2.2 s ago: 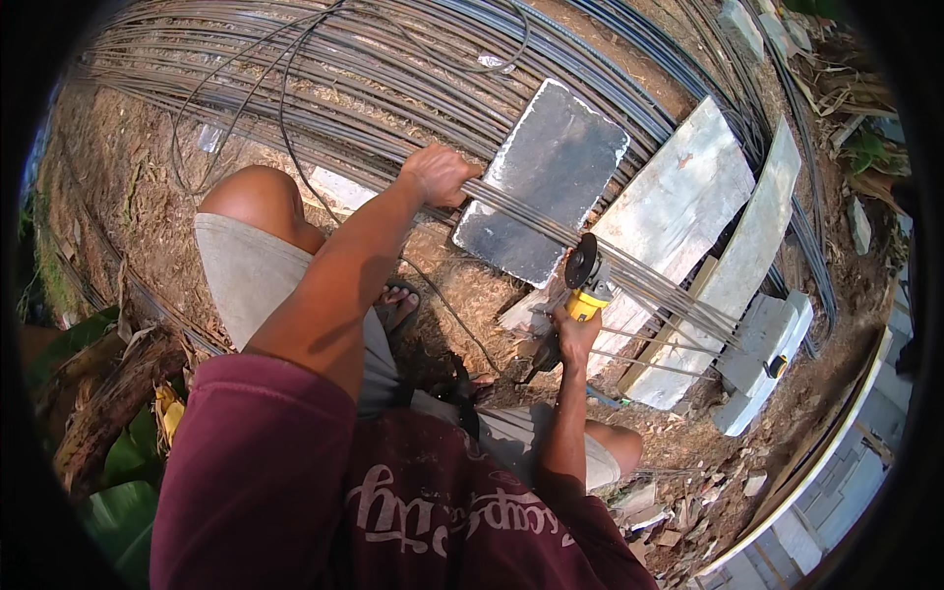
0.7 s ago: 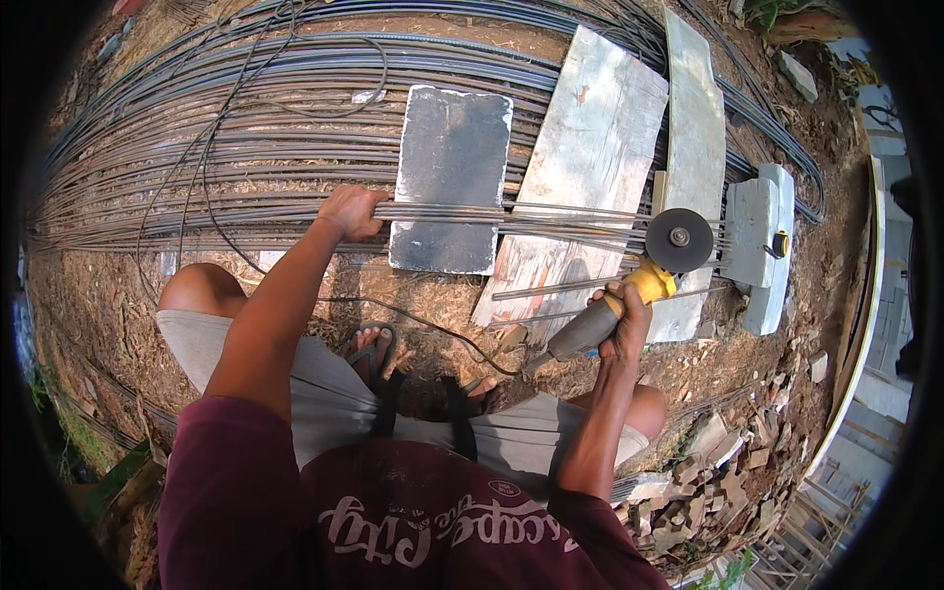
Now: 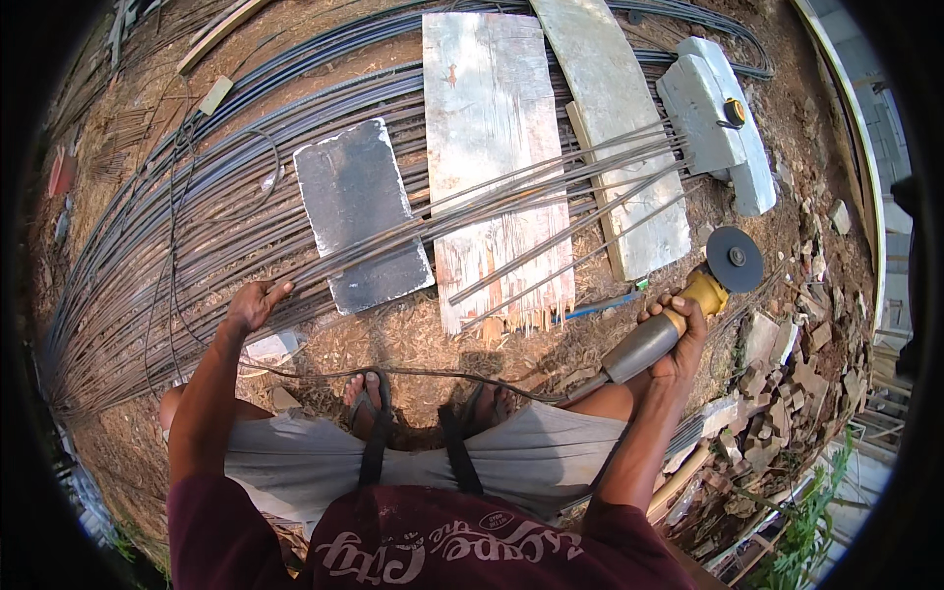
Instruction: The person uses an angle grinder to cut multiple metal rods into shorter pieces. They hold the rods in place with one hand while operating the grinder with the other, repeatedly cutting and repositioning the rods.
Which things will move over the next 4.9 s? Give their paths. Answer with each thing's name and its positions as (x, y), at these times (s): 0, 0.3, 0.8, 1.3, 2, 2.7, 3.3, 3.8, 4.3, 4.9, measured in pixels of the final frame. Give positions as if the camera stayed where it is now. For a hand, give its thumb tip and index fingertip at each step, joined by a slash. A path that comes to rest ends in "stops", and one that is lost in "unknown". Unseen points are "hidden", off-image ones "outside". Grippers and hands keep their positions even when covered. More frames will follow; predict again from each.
yellow angle grinder: (687, 305) (688, 302) (705, 330) (695, 321) (716, 366) (708, 341) (584, 247) (522, 248) (509, 250) (515, 265)
bundle of long metal rods: (295, 280) (344, 247) (388, 242) (388, 237) (382, 250) (359, 263) (321, 274) (326, 275) (332, 268) (348, 266)
left hand: (293, 284)/(280, 292) (391, 233)/(359, 250) (556, 193)/(528, 177) (483, 204)/(456, 210) (583, 167)/(556, 179) (580, 180)/(564, 166) (348, 276)/(317, 247) (343, 287)/(326, 276) (358, 269)/(332, 249) (405, 262)/(353, 195)
right hand: (678, 298)/(674, 295) (684, 291)/(679, 288) (698, 320)/(693, 317) (690, 319)/(683, 310) (709, 368)/(706, 348) (697, 337)/(695, 324) (566, 260)/(568, 252) (503, 258)/(506, 252) (492, 275)/(497, 257) (494, 288)/(500, 268)

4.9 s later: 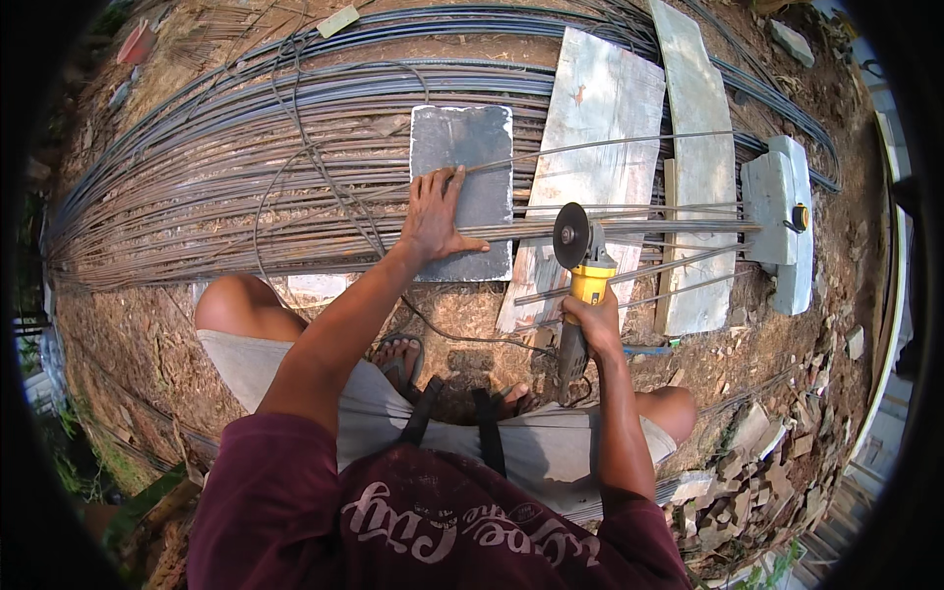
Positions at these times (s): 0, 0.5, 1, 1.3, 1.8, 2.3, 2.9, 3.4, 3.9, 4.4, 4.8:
yellow angle grinder: (587, 288) (572, 278) (562, 283) (561, 279) (559, 283) (559, 283) (562, 278) (564, 275) stops
left hand: (487, 250)/(459, 170) (483, 244)/(470, 225) (484, 245)/(473, 232) (486, 242)/(475, 230) (486, 240)/(472, 231) (486, 240)/(474, 228) stops
right hand: (563, 302)/(572, 286) (552, 295)/(561, 278) (541, 301)/(551, 283) (539, 296)/(549, 280) (539, 298)/(551, 283) (539, 297)/(552, 282) (540, 294)/(555, 279) (542, 293)/(555, 277) (542, 292)/(558, 273) stops

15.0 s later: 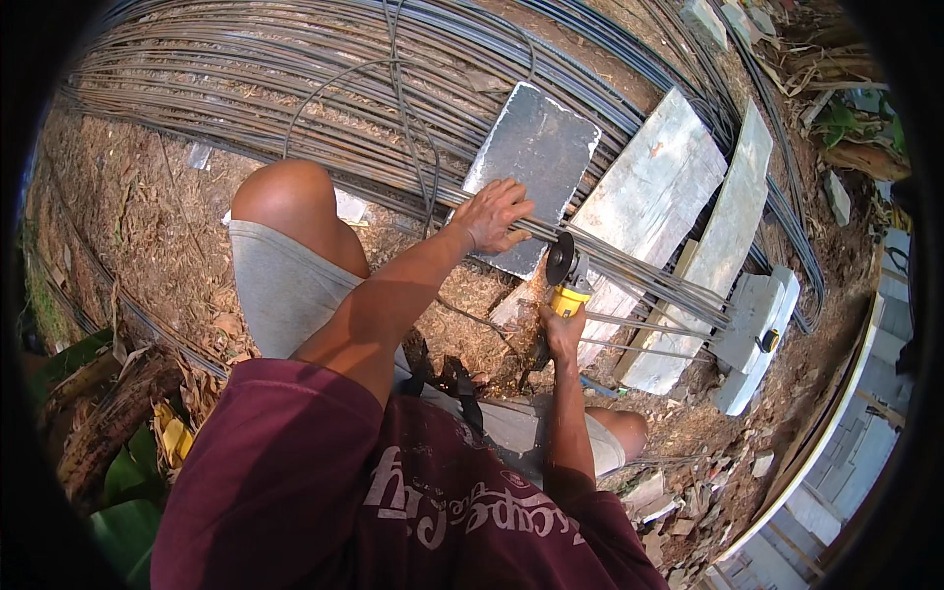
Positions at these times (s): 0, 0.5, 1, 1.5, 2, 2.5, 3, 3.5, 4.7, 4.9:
yellow angle grinder: (566, 299) (567, 298) (564, 303) (566, 297) (567, 296) (568, 296) (565, 297) (566, 296) (662, 406) (670, 418)
bundle of long metal rods: (479, 209) (478, 207) (478, 210) (478, 209) (478, 209) (478, 208) (478, 208) (478, 208) (483, 206) (452, 192)
left hand: (527, 238)/(522, 213) (528, 237)/(523, 211) (528, 236)/(523, 211) (527, 238)/(522, 212) (527, 237)/(522, 212) (528, 237)/(523, 212) (527, 237)/(522, 213) (528, 237)/(521, 213) (504, 228)/(522, 178) (457, 205)/(474, 141)
right hand: (543, 306)/(559, 296) (541, 305)/(558, 296) (541, 309)/(556, 299) (542, 305)/(558, 296) (542, 303)/(559, 293) (543, 302)/(560, 291) (542, 303)/(557, 294) (542, 304)/(558, 293) (670, 394)/(668, 387) (681, 407)/(678, 400)

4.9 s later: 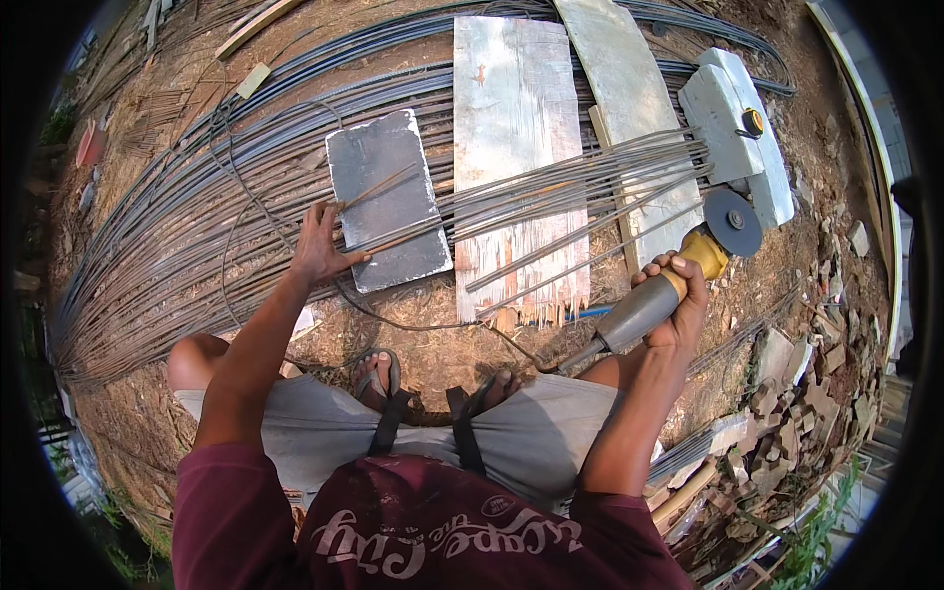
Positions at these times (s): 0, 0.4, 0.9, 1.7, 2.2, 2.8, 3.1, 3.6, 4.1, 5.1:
yellow angle grinder: (679, 280) (694, 291) (706, 312) (712, 330) (709, 340) (721, 372) (724, 391) (717, 377) (676, 315) (572, 264)
bundle of long metal rods: (351, 252) (333, 257) (332, 252) (393, 217) (410, 223) (433, 197) (498, 178) (391, 233) (364, 245) (364, 245)
black power cord: (386, 320) (386, 320) (386, 320) (386, 320) (386, 320) (386, 320) (386, 320) (386, 320) (375, 239) (285, 307)
left hand: (362, 258)/(336, 205) (287, 295)/(275, 275) (300, 280)/(283, 281) (545, 211)/(533, 200) (501, 222)/(474, 231) (597, 172)/(565, 167) (606, 156)/(579, 157) (604, 165)/(588, 151) (351, 175)/(362, 161) (133, 249)/(136, 244)
right hand: (678, 260)/(671, 256) (704, 266)/(695, 265) (712, 292)/(707, 289) (725, 314)/(716, 306) (722, 326)/(716, 320) (727, 363)/(725, 343) (731, 386)/(729, 366) (726, 366)/(722, 346) (674, 308)/(674, 293) (555, 261)/(557, 260)

